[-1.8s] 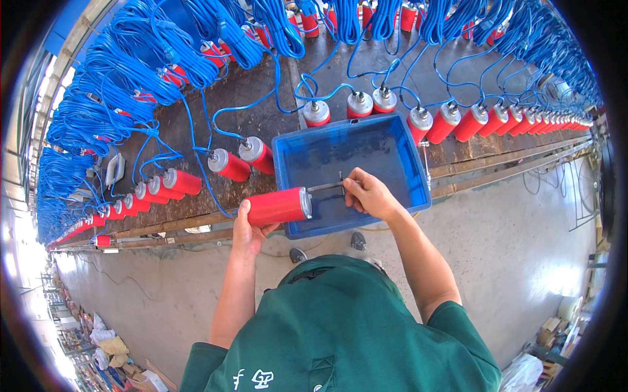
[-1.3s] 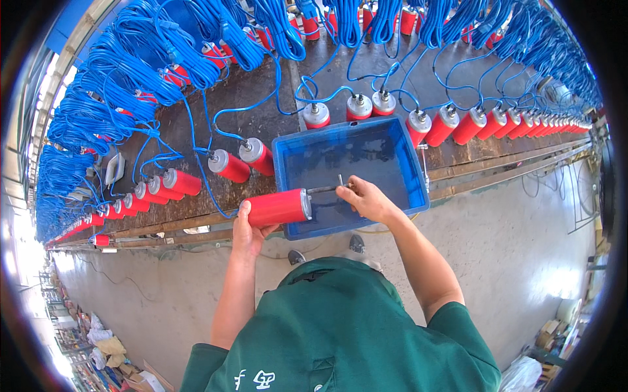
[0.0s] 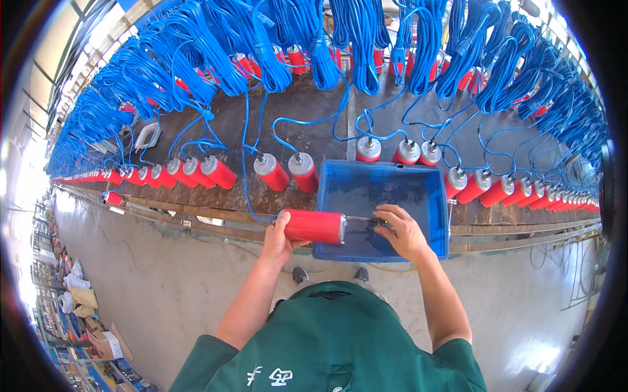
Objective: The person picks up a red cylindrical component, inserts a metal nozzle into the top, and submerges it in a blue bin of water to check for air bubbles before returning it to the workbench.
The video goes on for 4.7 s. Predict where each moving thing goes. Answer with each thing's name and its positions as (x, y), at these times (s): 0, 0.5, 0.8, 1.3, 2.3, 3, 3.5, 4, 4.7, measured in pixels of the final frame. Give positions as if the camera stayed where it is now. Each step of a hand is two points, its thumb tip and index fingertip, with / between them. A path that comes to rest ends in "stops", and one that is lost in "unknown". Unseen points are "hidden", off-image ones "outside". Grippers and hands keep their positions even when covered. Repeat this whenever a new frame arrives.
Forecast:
metal air chuck on hose: (451, 216) (451, 216) (451, 216) (451, 216) hidden (471, 241) (404, 254) (394, 249) (420, 242)
right hand: (378, 220)/(380, 206) (377, 213)/(378, 228) (379, 216)/(381, 213) (371, 220)/(377, 216) (439, 199)/(442, 199) (481, 229)/(477, 223) (407, 216)/(402, 216) (396, 214)/(390, 214) (427, 215)/(427, 208)

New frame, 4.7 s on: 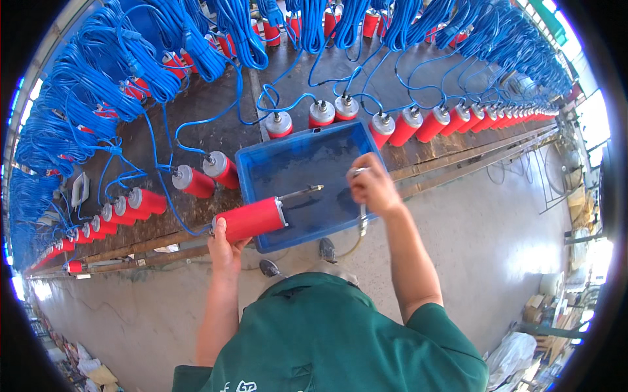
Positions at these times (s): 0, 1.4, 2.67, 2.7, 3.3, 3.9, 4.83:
red cylindrical component with blue cable: (251, 220) (308, 191) stops
metal nozzle with T-handle: (301, 192) (350, 177) stops
metal air chuck on hose: (362, 201) (386, 169) (390, 161) stops
left hand: (220, 215)/(232, 212) (290, 219)/(282, 212) (290, 218)/(286, 222) (290, 218)/(286, 222) (289, 219)/(286, 222) (290, 220)/(287, 222) (308, 225)/(305, 220)
right hand: (360, 172)/(358, 164) (387, 157)/(385, 152) (374, 179)/(378, 162) (374, 179)/(378, 162) (373, 180)/(378, 163) (375, 180)/(378, 162) (388, 176)/(389, 159)

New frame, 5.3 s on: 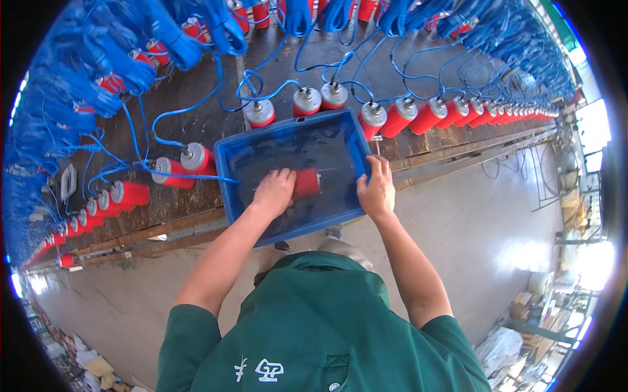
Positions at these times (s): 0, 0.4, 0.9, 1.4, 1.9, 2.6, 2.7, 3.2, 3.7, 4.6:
red cylindrical component with blue cable: (295, 183) (287, 184) (285, 188) (257, 196) (228, 218) (230, 215) (230, 216) stops
metal nozzle with T-handle: (336, 171) (329, 171) (333, 175) (316, 182) (283, 196) (280, 190) (280, 190) (286, 189) (281, 191) (277, 192)
left hand: (289, 197)/(293, 170) (281, 197)/(289, 166) (275, 201)/(289, 166) (245, 215)/(266, 171) (230, 230)/(242, 192) (233, 228)/(240, 188) stops
right hand: (365, 172)/(370, 153) (359, 174)/(365, 154) (354, 175)/(360, 156) (335, 177)/(335, 166) (293, 201)/(304, 194) (289, 183)/(284, 183) (291, 189)/(284, 180) (297, 189)/(308, 184) (297, 186)/(287, 179) (276, 195)/(279, 186)

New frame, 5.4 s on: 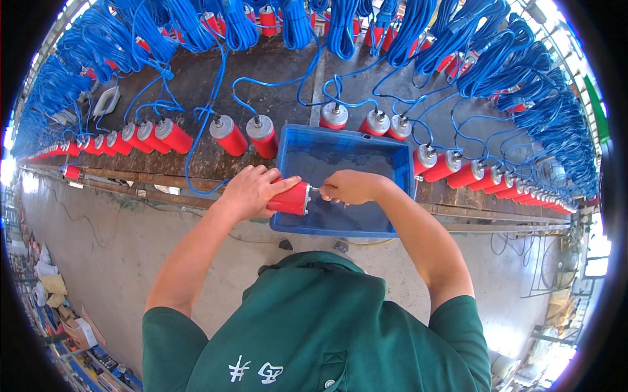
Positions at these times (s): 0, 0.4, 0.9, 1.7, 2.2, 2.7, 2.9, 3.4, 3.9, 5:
red cylindrical component with blue cable: (280, 195) (279, 195) (278, 195) (261, 193) (239, 190) (196, 140) stops
red cylindrical component with blue cable: (229, 135) (229, 135) (229, 135) (229, 135) (229, 135) (229, 135) (229, 135) (229, 135) (232, 146) (267, 186)
metal nozzle with T-handle: (324, 190) (323, 189) (321, 180) (302, 189) (309, 196) (369, 209) (375, 212) (374, 207) (374, 224) (335, 193)
left hand: (272, 209)/(298, 174) (271, 208)/(298, 174) (270, 207)/(297, 173) (251, 202)/(234, 191) (221, 179)/(221, 174) (207, 133)/(186, 124) (210, 129)/(190, 122) (234, 147)/(206, 132) (242, 142)/(219, 125) (238, 167)/(251, 168)
right hand: (322, 197)/(332, 192) (320, 194)/(327, 189) (310, 188)/(322, 188) (286, 197)/(294, 179) (299, 199)/(307, 183) (361, 207)/(364, 210) (369, 210)/(370, 214) (374, 210)/(371, 209) (375, 224)/(373, 220) (342, 198)/(345, 190)

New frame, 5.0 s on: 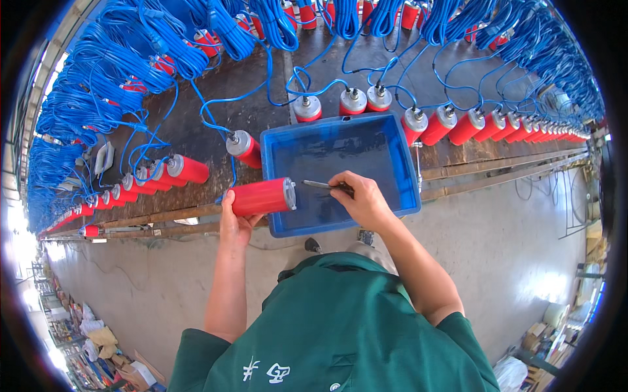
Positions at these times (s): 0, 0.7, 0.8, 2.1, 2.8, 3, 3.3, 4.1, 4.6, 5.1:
metal nozzle with T-handle: (326, 186) (313, 177) (313, 178) (319, 181) stops
right hand: (334, 190)/(335, 181) (331, 175)/(322, 161) (332, 175)/(324, 161) (327, 186)/(329, 173) (333, 161)/(322, 169) (329, 161)/(321, 170) (327, 155)/(326, 180) (339, 172)/(335, 172) (335, 165)/(341, 188) (329, 182)/(339, 180)

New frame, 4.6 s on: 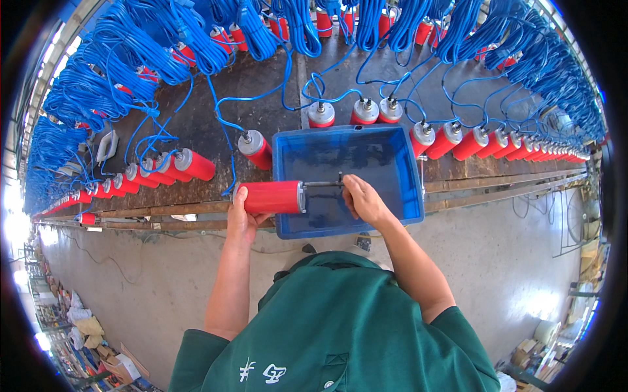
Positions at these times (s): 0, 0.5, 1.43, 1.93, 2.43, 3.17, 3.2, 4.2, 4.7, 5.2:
metal nozzle with T-handle: (328, 183) (330, 185) (326, 186) (325, 187) (323, 188) (323, 187) (322, 187) (324, 187) (314, 188) (320, 184)
metal air chuck on hose: (423, 175) (423, 175) (423, 175) (423, 175) (423, 175) (423, 175) (423, 175) (423, 175) (417, 179) (456, 201)
right hand: (346, 171)/(350, 193) (339, 187)/(348, 186) (335, 178)/(337, 183) (334, 178)/(332, 175) (331, 174)/(336, 192) (328, 182)/(337, 183) (328, 175)/(338, 190) (334, 178)/(337, 178) (415, 175)/(422, 172) (463, 185)/(460, 180)

